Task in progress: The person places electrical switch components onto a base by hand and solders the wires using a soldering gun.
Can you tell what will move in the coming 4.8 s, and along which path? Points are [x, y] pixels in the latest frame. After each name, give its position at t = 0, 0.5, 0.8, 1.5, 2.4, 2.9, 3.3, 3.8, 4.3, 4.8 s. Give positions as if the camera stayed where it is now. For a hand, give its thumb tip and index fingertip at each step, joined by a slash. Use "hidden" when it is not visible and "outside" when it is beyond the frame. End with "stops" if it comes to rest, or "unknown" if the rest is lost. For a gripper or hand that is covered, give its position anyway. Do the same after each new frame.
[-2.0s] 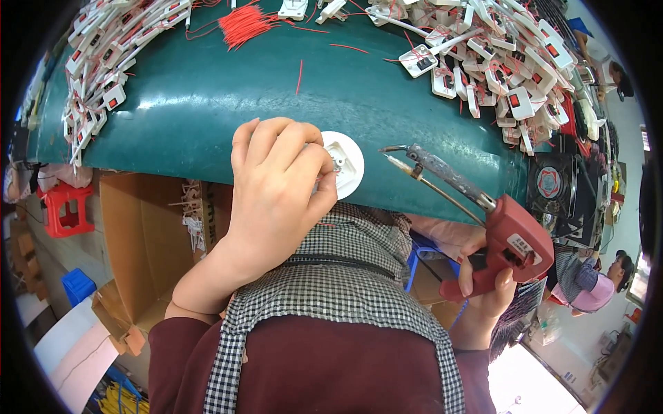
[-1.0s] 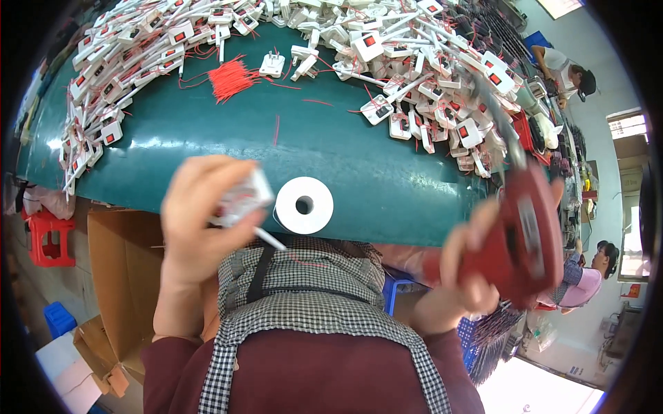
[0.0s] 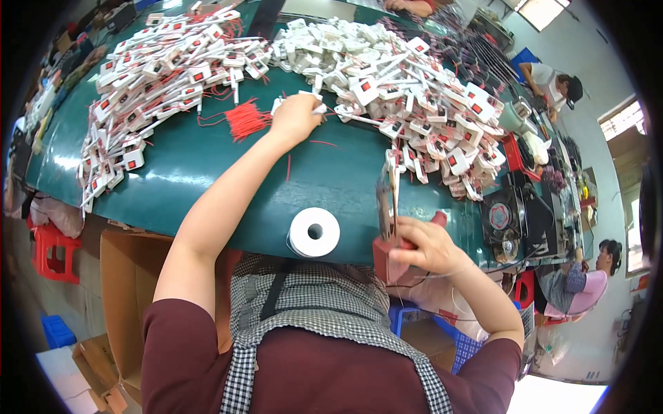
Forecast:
red soldering gun: [392, 254] [398, 247] [402, 246] [472, 284] [412, 236] [369, 225] [414, 234] [439, 295] [425, 294] [428, 300]
white plug base: [316, 107] [302, 222] [309, 225] [318, 222] [318, 222] [318, 232] stops
white switch with stem and red wires: [392, 197] [387, 234] [392, 234] [427, 259] [308, 270] [282, 225] [297, 239] [301, 240] stops
left hand: [323, 116]/[317, 109] [304, 236]/[301, 224] [315, 241]/[314, 234] [343, 261]/[356, 213] [335, 277]/[334, 263] [299, 223]/[300, 219] [300, 234]/[302, 230] stops
right hand: [404, 248]/[382, 251] [363, 258]/[425, 232] [374, 253]/[429, 232] [422, 280]/[459, 262] [349, 264]/[413, 188] [323, 247]/[390, 186] [355, 264]/[402, 193] [420, 324]/[412, 291] [407, 326]/[397, 282] [390, 331]/[401, 285]

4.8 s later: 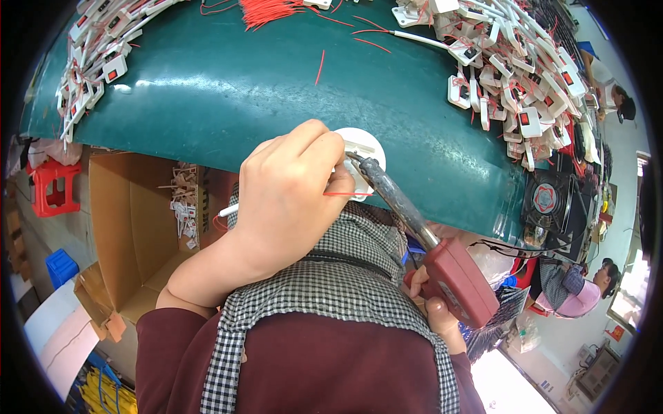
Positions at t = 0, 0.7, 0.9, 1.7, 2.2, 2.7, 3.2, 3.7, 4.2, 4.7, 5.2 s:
red soldering gun: [458, 275] [462, 279] [462, 280] [486, 259] [476, 279] [466, 278] [485, 280] [495, 234] [476, 269] [470, 272] [501, 245]
right hand: [407, 299]/[432, 247] [407, 305]/[440, 248] [409, 310]/[439, 249] [462, 307]/[453, 227] [437, 321]/[454, 247] [414, 310]/[445, 248] [448, 315]/[455, 249] [478, 278]/[469, 200] [446, 308]/[456, 238] [424, 304]/[453, 239] [478, 286]/[465, 211]

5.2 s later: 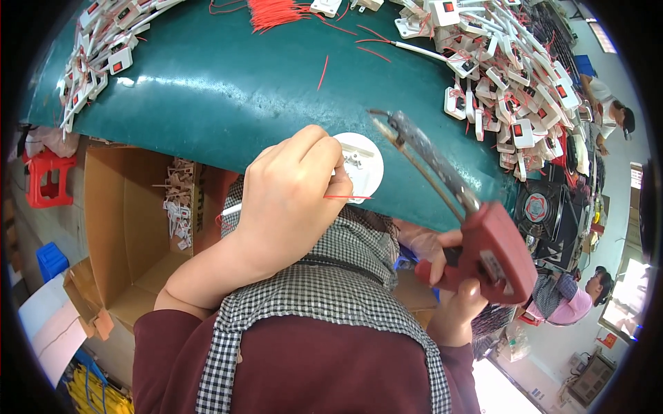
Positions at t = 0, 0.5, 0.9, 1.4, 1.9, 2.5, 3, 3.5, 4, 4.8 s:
red soldering gun: [493, 248] [405, 111] [416, 144] [418, 159] [417, 165] [502, 274] [526, 302] [487, 297] [470, 293] [469, 295]
white plug base: [355, 169] [354, 169] [358, 167] [348, 165] [351, 165] [316, 156] [309, 155] [344, 173] stops
white switch with stem and red wires: hidden [325, 172] [324, 163] [322, 151] [309, 157] [292, 164] [278, 164] [311, 175] [312, 175] hidden
left hand: [329, 169]/[329, 166] [324, 164]/[325, 160] [329, 162]/[336, 152] [328, 171]/[332, 155] [330, 186]/[337, 175] [315, 164]/[314, 158] [306, 164]/[304, 161] [338, 185]/[332, 178] stops
right hand: [471, 287]/[458, 216] [367, 189]/[368, 92] [351, 194]/[416, 99] [340, 194]/[429, 124] [337, 191]/[436, 130] [459, 256]/[494, 227] [518, 291]/[522, 287] [453, 311]/[450, 282] [435, 327]/[435, 278] [424, 312]/[438, 281]

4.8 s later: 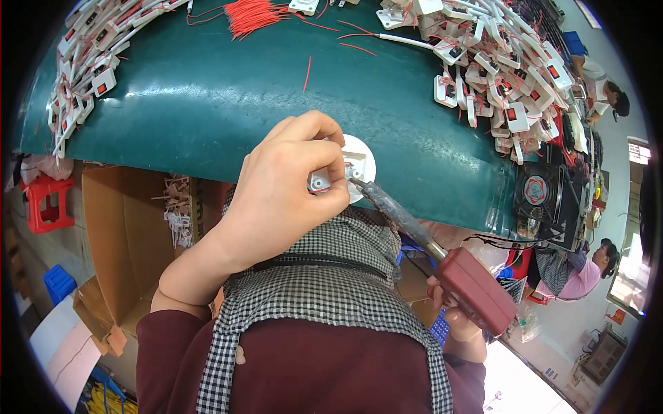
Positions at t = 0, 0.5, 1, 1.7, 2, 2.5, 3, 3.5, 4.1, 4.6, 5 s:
red soldering gun: [472, 285] [472, 286] [469, 286] [491, 270] [496, 269] [500, 258] [546, 255] [423, 94] [456, 207] [455, 183] [439, 188]
white plug base: [338, 174] [340, 174] [339, 173] [335, 171] [333, 172] [333, 166] [317, 170] [130, 190] hidden hidden hidden
white switch with stem and red wires: hidden hidden hidden [306, 176] [303, 179] [305, 175] [290, 183] [129, 216] hidden hidden hidden
white plug base: [304, 5] [304, 5] [304, 5] [304, 5] [304, 5] [304, 5] [304, 5] [304, 5] outside [343, 146] [342, 181]
white switch with stem and red wires: [445, 91] [445, 91] [445, 91] [445, 91] [445, 91] [445, 91] [445, 91] [448, 134] [448, 176] [445, 165] [439, 172]
left hand: [333, 183]/[326, 181] [332, 184]/[326, 181] [333, 184]/[324, 180] [328, 179]/[323, 175] [326, 180]/[321, 176] [327, 170]/[324, 169] [324, 189]/[321, 157] [119, 177]/[110, 160] [313, 10]/outside [298, 152]/[324, 104] [306, 168]/[302, 156]
right hand: [428, 304]/[440, 273] [438, 296]/[444, 271] [431, 306]/[447, 261] [478, 306]/[468, 246] [484, 303]/[474, 244] [492, 290]/[479, 233] [495, 303]/[533, 250] [439, 108]/[415, 76] [441, 215]/[460, 199] [432, 191]/[487, 176] [425, 198]/[471, 183]

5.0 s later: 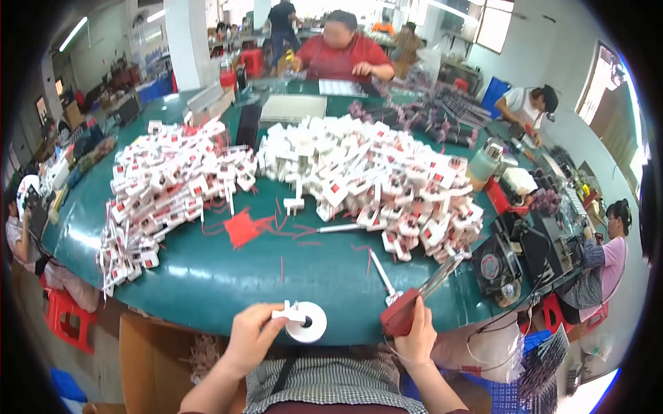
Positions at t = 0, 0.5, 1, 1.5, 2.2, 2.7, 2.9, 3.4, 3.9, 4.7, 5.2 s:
red soldering gun: [402, 310] [413, 296] [411, 299] [434, 301] [460, 301] [462, 297] [460, 297] [446, 306] [430, 312] [387, 309] [388, 307]
white plug base: [291, 315] [296, 308] [305, 316] [268, 316] stops
white switch with stem and red wires: [395, 299] [396, 289] [395, 293] [405, 301] [417, 297] [420, 293] [418, 293] [396, 299] [376, 305] [313, 344] [317, 345]
left hand: [288, 319]/[285, 313] [282, 295]/[282, 311] [293, 303]/[284, 324] [329, 338]/[328, 306] [328, 323]/[334, 303] [337, 314]/[337, 281] [311, 388]/[327, 353] outside outside [326, 367]/[328, 311] [314, 376]/[329, 312]
right hand: [397, 323]/[421, 295] [396, 309]/[435, 280] [398, 308]/[432, 281] [409, 315]/[458, 287] [421, 312]/[487, 285] [423, 307]/[490, 282] [422, 306]/[488, 281] [401, 315]/[475, 278] [382, 324]/[462, 283] [344, 356]/[393, 270] [341, 343]/[393, 270]

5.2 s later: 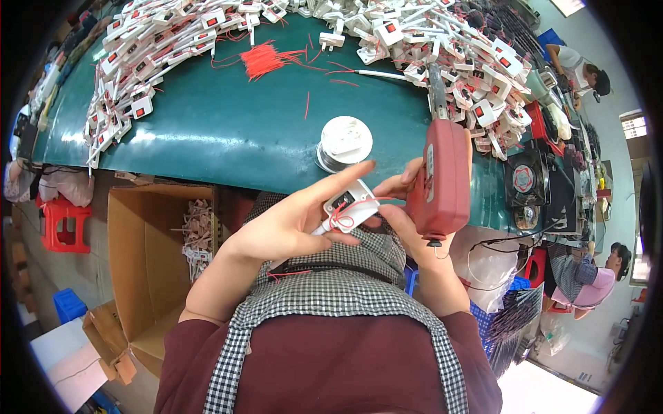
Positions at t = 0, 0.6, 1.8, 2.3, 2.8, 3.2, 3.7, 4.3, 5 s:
red soldering gun: [442, 174] [442, 172] [422, 187] [397, 124] [468, 168] [465, 245] [455, 246] [452, 252] [456, 255]
white switch with stem and red wires: [351, 205] [362, 200] [341, 209] [310, 136] hidden hidden hidden hidden hidden
left hand: [336, 249]/[367, 166] [350, 228]/[374, 180] [354, 217]/[355, 200] [323, 139]/[321, 132] [330, 149]/[331, 141] stops
right hand: [378, 208]/[454, 132] [384, 200]/[457, 138] [354, 217]/[452, 145] [363, 147]/[428, 93] [418, 191]/[433, 145] [427, 267]/[427, 242] [414, 273]/[425, 228] [408, 274]/[429, 229] [410, 275]/[423, 237]

